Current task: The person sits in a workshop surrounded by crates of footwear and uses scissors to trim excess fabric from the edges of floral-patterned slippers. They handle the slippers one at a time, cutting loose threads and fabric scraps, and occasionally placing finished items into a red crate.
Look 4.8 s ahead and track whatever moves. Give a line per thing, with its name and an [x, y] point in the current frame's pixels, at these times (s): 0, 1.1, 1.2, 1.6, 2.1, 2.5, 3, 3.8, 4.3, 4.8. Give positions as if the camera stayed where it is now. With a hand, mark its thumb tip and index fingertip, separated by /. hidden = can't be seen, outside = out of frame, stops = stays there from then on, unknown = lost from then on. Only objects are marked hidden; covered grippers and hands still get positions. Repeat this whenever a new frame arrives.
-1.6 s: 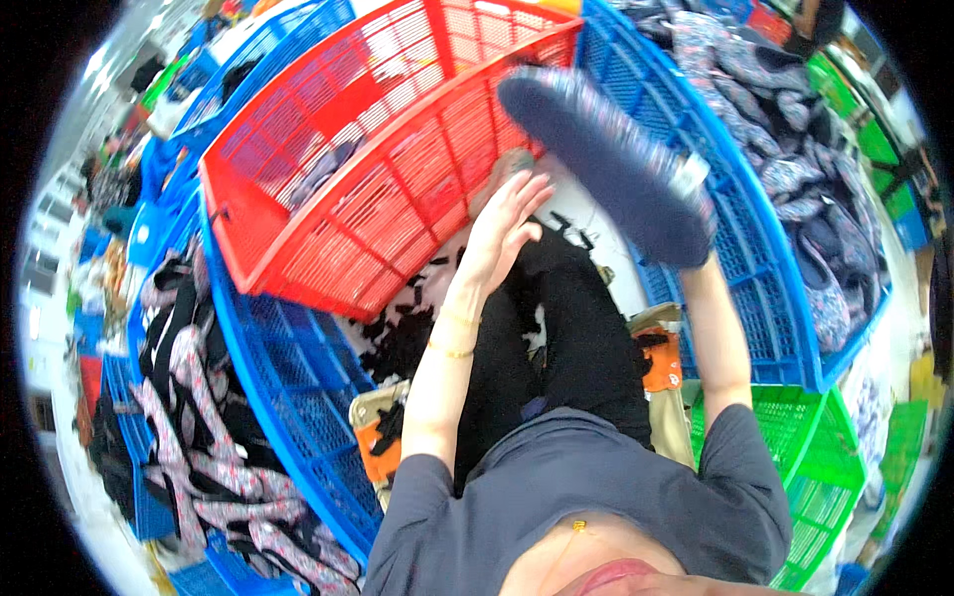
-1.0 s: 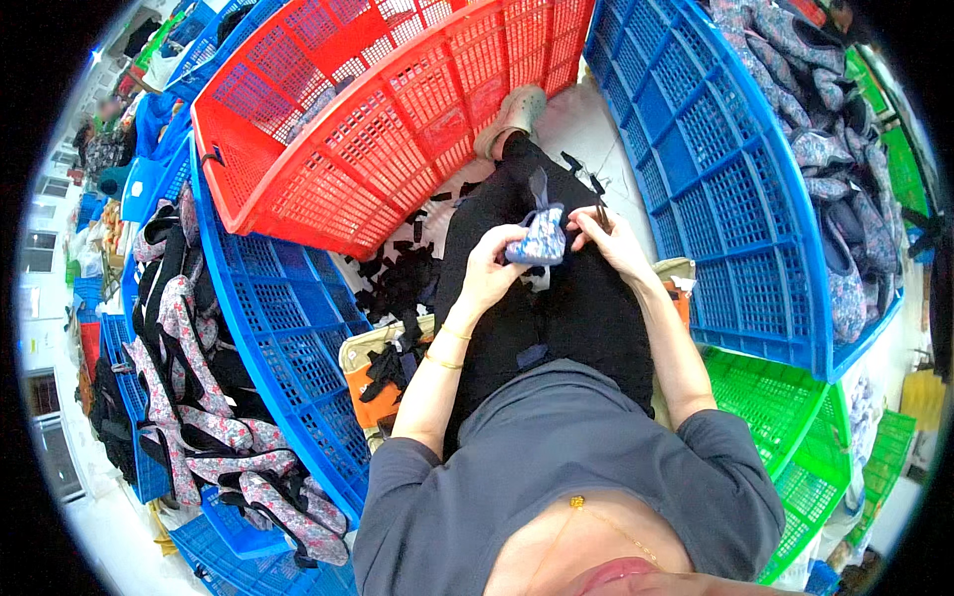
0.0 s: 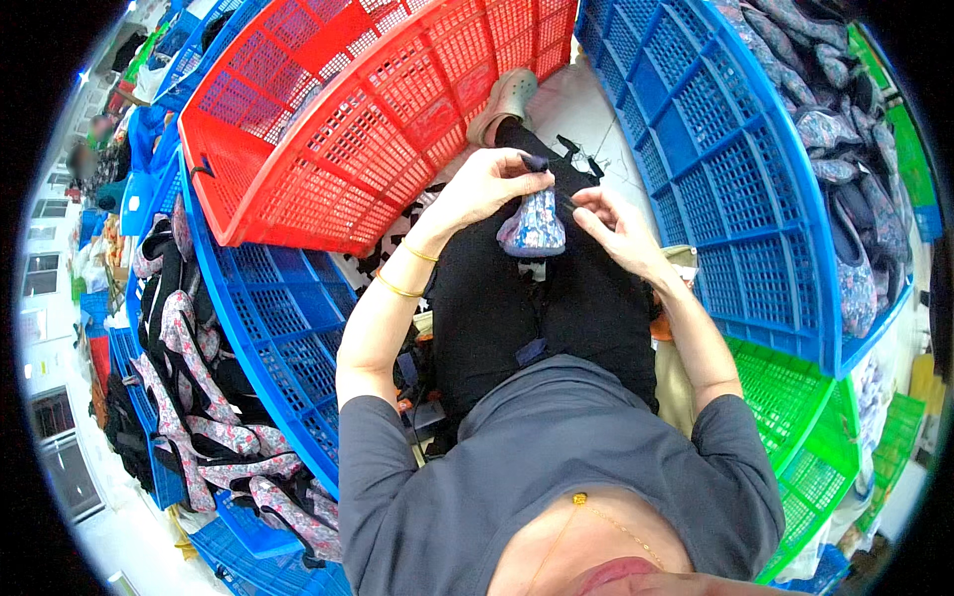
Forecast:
blue floral slipper with navy sole: [534, 226] [534, 222] [533, 226] [534, 225] [527, 266] [516, 233] [532, 248] [557, 207] [483, 239] [520, 274]
small dark thread scissors: [584, 207] [564, 177] [565, 181] [593, 155] [571, 267] [578, 249] [565, 270] [608, 260] hidden hidden
left hand: [547, 183]/[548, 180] [538, 172]/[536, 163] [540, 172]/[537, 165] [486, 140]/[480, 130] [553, 303]/[541, 289] [532, 308]/[527, 278] [532, 282]/[516, 244] [572, 317]/[586, 303] [482, 241]/[500, 213] [503, 263]/[527, 247]
right hand: [577, 215]/[576, 204] [550, 188]/[555, 179] [548, 190]/[552, 181] [583, 179]/[587, 168] [556, 278]/[546, 278] [550, 261]/[555, 234] [548, 277]/[549, 252] [579, 270]/[578, 245] [531, 315]/[530, 289] [554, 240]/[554, 221]

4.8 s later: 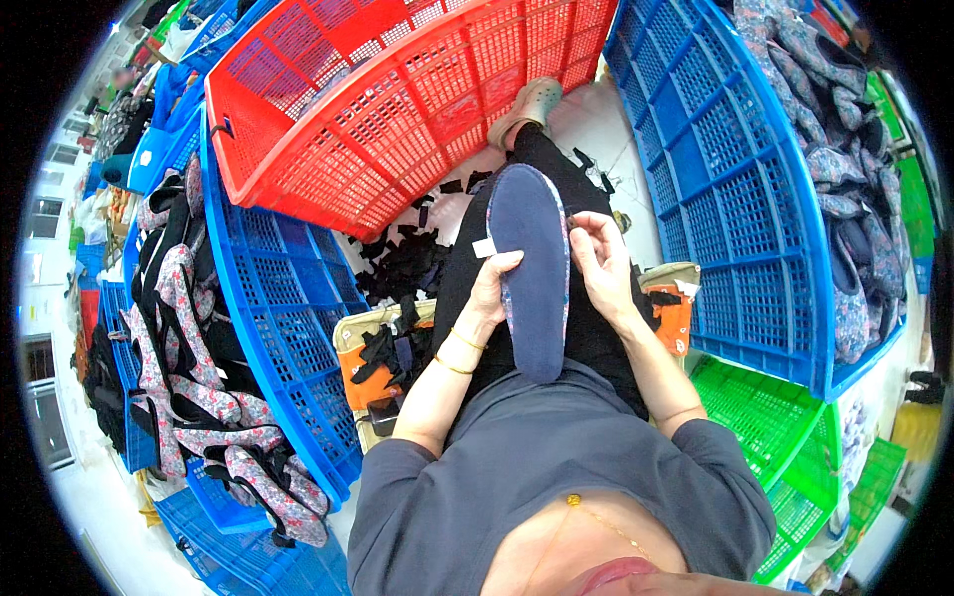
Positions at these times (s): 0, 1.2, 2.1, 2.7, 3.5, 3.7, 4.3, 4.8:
blue floral slipper with navy sole: hidden [811, 113] [544, 239] [546, 236] [547, 254] [545, 246] [544, 236] [545, 235]
small dark thread scissors: hidden [853, 203] [615, 228] [605, 228] [608, 214] [619, 204] [584, 220] [587, 209]
left hand: [516, 255]/[540, 244] [505, 154]/[510, 133] [535, 260]/[542, 215] [561, 211]/[572, 203] [560, 235]/[547, 223] [566, 221]/[560, 212] [549, 196]/[546, 194] [547, 193]/[545, 191]
right hand: [569, 238]/[570, 221] [825, 176]/[843, 161] [590, 232]/[588, 223] [577, 234]/[571, 218] [569, 213]/[572, 212] [581, 203]/[581, 200] [572, 224]/[572, 213] [575, 211]/[573, 207]

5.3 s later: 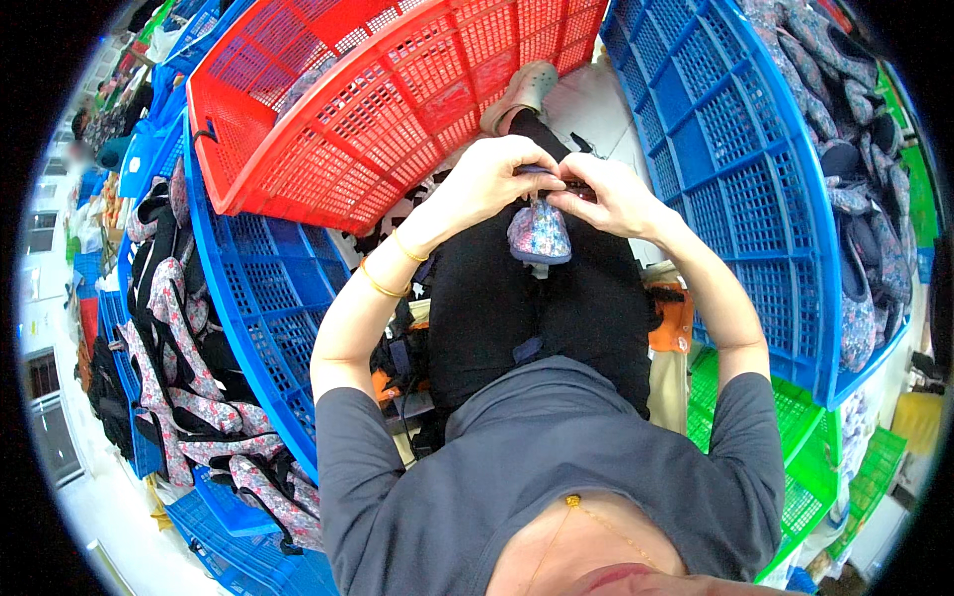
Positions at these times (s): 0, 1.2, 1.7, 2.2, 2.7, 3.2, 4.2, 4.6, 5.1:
blue floral slipper with navy sole: [540, 234] [531, 253] [533, 212] [594, 171] [587, 172] [530, 189] [523, 268] outside hidden
small dark thread scissors: [574, 188] [578, 274] hidden hidden hidden hidden hidden hidden hidden
left hand: [552, 184]/[553, 173] [565, 275]/[551, 263] [566, 337]/[560, 318] [549, 320]/[579, 302] [555, 320]/[578, 300] [546, 217]/[483, 158] [510, 257]/[510, 210] [253, 56]/[275, 38] [515, 168]/[522, 153]
right hand: [555, 204]/[561, 181] [571, 256]/[555, 273] [579, 238]/[515, 254] [620, 221]/[577, 199] [604, 224]/[593, 186] [546, 271]/[586, 216] [572, 217]/[570, 208] [825, 195]/[837, 188] [843, 245]/[868, 241]

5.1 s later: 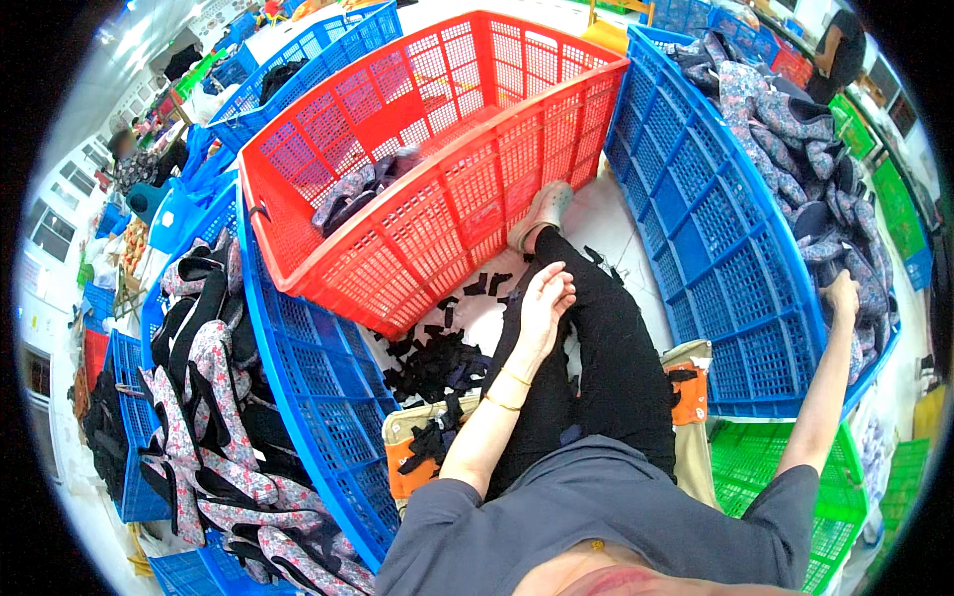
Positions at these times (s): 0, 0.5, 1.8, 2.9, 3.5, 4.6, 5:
blue floral slipper with navy sole: [838, 305] [793, 246] [587, 302] [584, 339] [588, 345] [588, 332] [588, 332]
small dark thread scissors: hidden hidden hidden [624, 294] [646, 298] [629, 318] [615, 303]
left hand: [557, 279]/[560, 265] [584, 301]/[591, 285] [574, 319]/[553, 276] [577, 328]/[582, 299] [591, 336]/[592, 321] [582, 298]/[588, 294] [587, 292]/[592, 287]
right hand: [824, 292]/[845, 279] [808, 247]/[824, 236] [577, 275]/[562, 269] [600, 312]/[598, 299] [614, 305]/[612, 301] [624, 327]/[625, 307] [600, 314]/[603, 294]

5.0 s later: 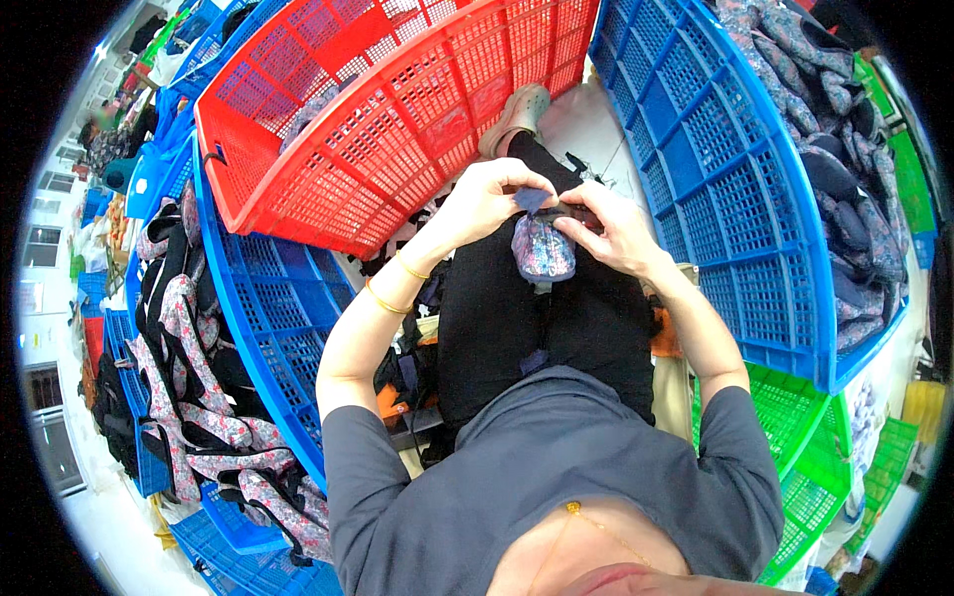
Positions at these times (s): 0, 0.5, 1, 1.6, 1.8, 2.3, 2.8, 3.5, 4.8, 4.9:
blue floral slipper with navy sole: [544, 247] [544, 250] [544, 249] [549, 256] [548, 260] [548, 268] [564, 216] [572, 175] [540, 250] [543, 254]
small dark thread scissors: [578, 215] [576, 217] [576, 213] [593, 228] [591, 245] hidden hidden hidden hidden hidden
left hand: [542, 200]/[548, 195] [544, 201]/[556, 196] [547, 203]/[561, 195] [549, 231]/[548, 218] [550, 242]/[556, 237] [547, 260]/[554, 248] [564, 311]/[574, 299] [555, 308]/[563, 305] [533, 255]/[526, 225] [533, 257]/[527, 228]
right hand: [559, 226]/[565, 203] [555, 233]/[558, 210] [555, 230]/[561, 210] [586, 237]/[585, 220] [579, 253]/[581, 235] [575, 243]/[575, 236] [607, 254]/[560, 266] [615, 229]/[558, 221] [581, 224]/[585, 209] [580, 222]/[585, 208]

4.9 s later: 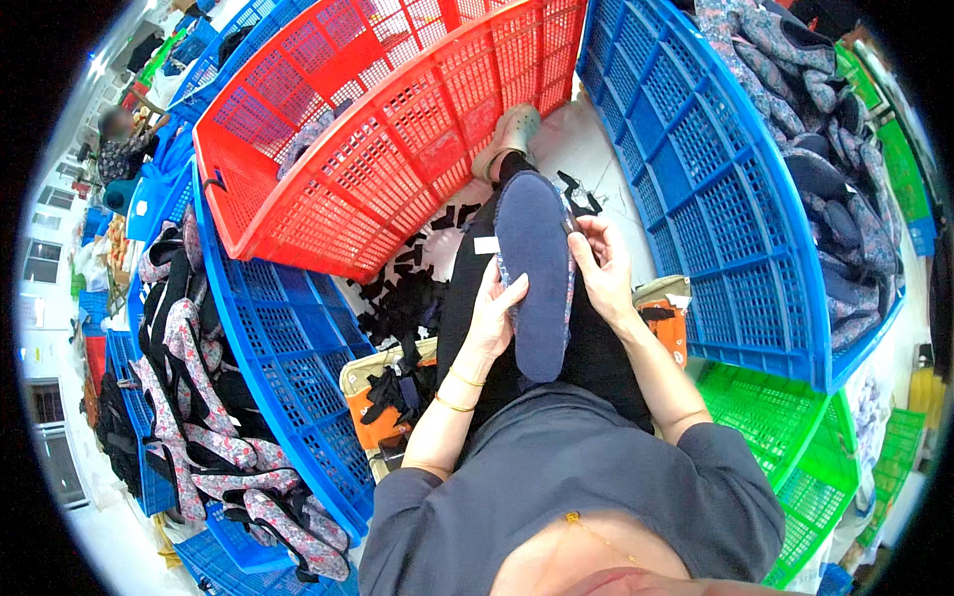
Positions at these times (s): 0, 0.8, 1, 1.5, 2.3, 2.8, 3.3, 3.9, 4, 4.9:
blue floral slipper with navy sole: [535, 273] [291, 70] hidden hidden hidden hidden hidden hidden hidden hidden
blue floral slipper with navy sole: hidden [800, 167] [814, 129] [547, 194] [530, 291] [536, 296] [535, 248] [554, 249] [549, 255] [520, 310]
small dark thread scissors: hidden hidden hidden [628, 164] [610, 206] hidden hidden hidden hidden [566, 263]
left hand: [526, 277]/[519, 248] [448, 165]/[442, 144] [484, 201]/[476, 177] [563, 246]/[546, 201] [539, 298]/[543, 297] [543, 301]/[548, 299] [551, 268]/[542, 238] [553, 289]/[541, 257] [552, 288]/[544, 259] [524, 289]/[515, 281]
right hand: [570, 240]/[574, 226] [815, 172]/[810, 151] [814, 125]/[819, 113] [578, 171]/[583, 160] [612, 219]/[619, 204] [569, 247]/[569, 237] [569, 233]/[570, 220] [544, 252]/[529, 240] [543, 257]/[528, 248] [551, 281]/[560, 255]

